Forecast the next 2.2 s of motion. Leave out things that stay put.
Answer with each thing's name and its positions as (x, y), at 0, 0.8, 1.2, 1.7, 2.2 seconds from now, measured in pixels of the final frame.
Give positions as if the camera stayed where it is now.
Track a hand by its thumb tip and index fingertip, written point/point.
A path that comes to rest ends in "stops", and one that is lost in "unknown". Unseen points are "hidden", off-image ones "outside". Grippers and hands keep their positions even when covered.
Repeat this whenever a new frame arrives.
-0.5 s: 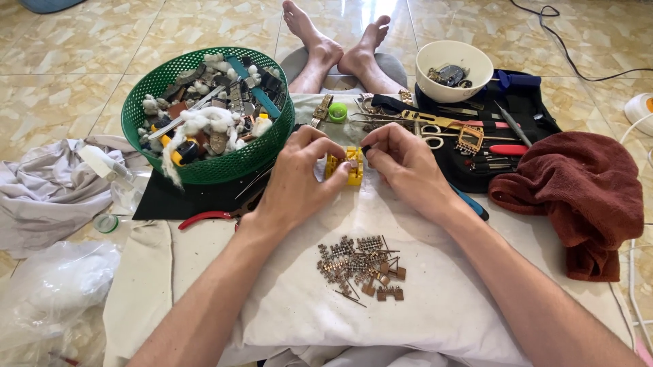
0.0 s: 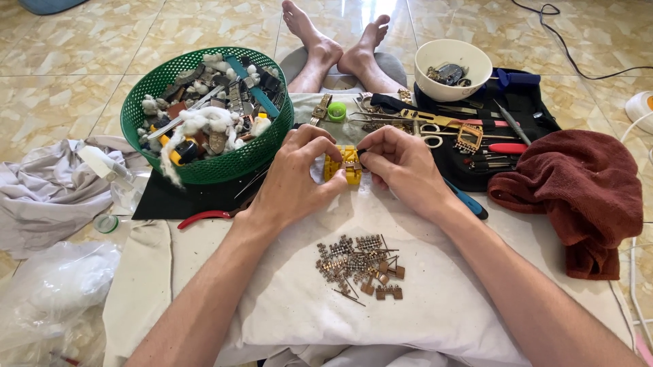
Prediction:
left hand: (342, 176)/(337, 163) (352, 170)/(345, 150) (354, 173)/(347, 158) (355, 172)/(349, 160) (358, 168)/(352, 154)
right hand: (366, 160)/(361, 147) (375, 151)/(372, 140) (368, 158)/(367, 145) (364, 153)/(363, 145) (364, 151)/(362, 141)

